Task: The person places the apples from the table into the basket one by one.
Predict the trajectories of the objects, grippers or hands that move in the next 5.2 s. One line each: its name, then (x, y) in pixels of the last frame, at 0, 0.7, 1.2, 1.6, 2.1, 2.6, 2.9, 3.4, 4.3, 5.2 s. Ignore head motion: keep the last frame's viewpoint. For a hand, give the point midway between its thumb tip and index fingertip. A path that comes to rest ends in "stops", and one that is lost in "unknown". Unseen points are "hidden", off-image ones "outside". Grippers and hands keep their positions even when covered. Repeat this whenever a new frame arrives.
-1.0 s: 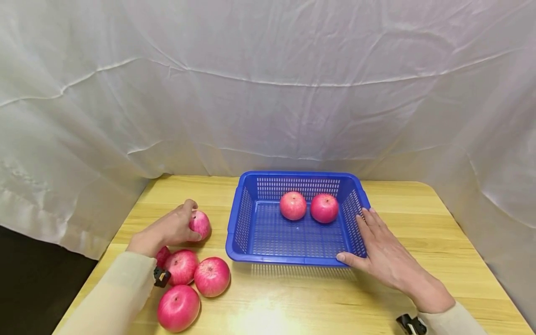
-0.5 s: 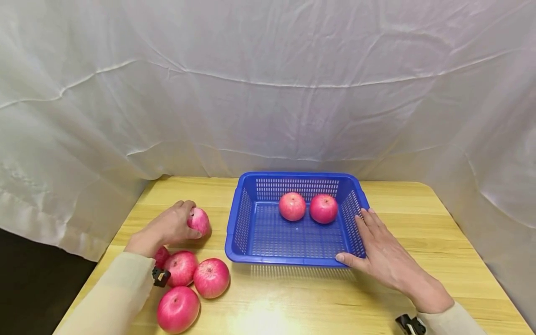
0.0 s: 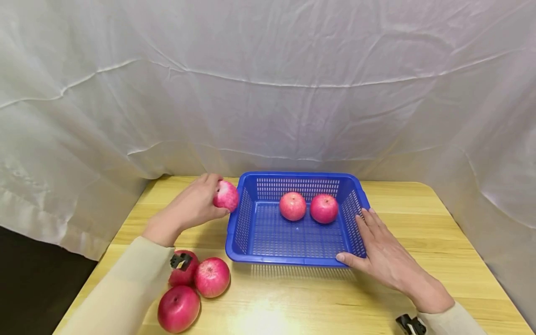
pink streaked apple: (224, 197) (263, 201) (267, 206) (265, 207) stops
left hand: (227, 197) (265, 197) (270, 201) (266, 203) (267, 201) (268, 199) (268, 199) (267, 197) (249, 188) (192, 209)

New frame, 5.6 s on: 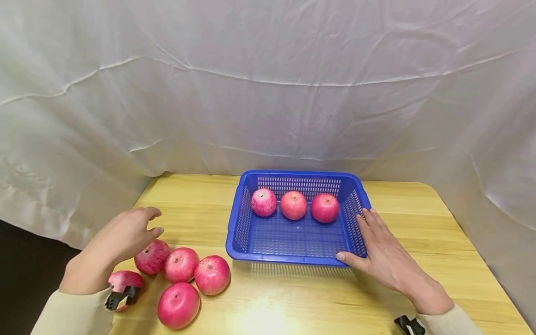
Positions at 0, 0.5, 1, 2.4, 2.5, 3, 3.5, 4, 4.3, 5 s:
pink streaked apple: (152, 257) (152, 257) (153, 256) (157, 248) (160, 248) (161, 245) (186, 210) (268, 218) (276, 222) (277, 223)
left hand: (163, 223) (154, 238) (157, 248) (163, 240) (163, 240) (160, 243) (189, 213) (267, 217) (279, 218) (279, 222)

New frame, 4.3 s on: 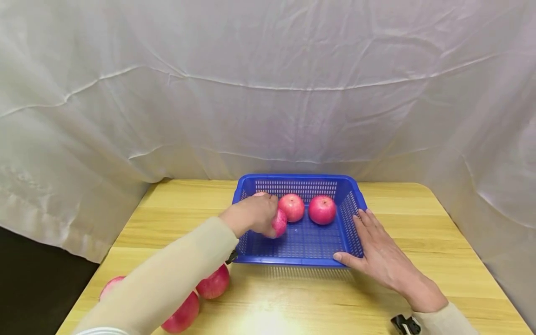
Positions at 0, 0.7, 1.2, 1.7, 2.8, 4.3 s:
left hand: (277, 220) (277, 224) (278, 228) (277, 225) (279, 223) (228, 215)

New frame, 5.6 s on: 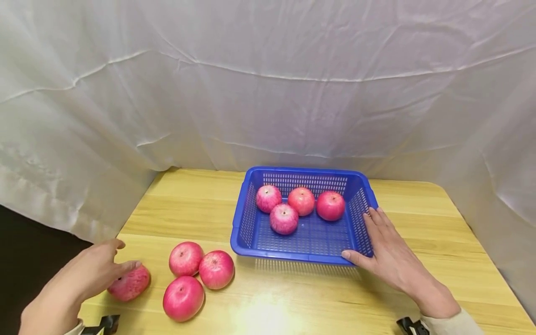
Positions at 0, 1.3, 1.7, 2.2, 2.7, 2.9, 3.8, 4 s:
pink streaked apple: (129, 281) hidden (141, 265) (148, 256) (161, 225) (176, 215) (300, 203) (304, 208)

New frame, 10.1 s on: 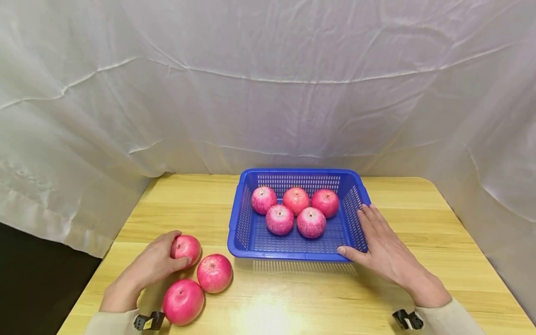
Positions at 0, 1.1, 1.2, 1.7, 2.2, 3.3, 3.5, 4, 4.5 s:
red apple: (185, 251) (183, 244) (182, 242) (188, 235) (227, 219) (263, 233) stops
left hand: (188, 247) (187, 242) (187, 241) (193, 233) (230, 218) (268, 232) (269, 233) (270, 232) (267, 237)

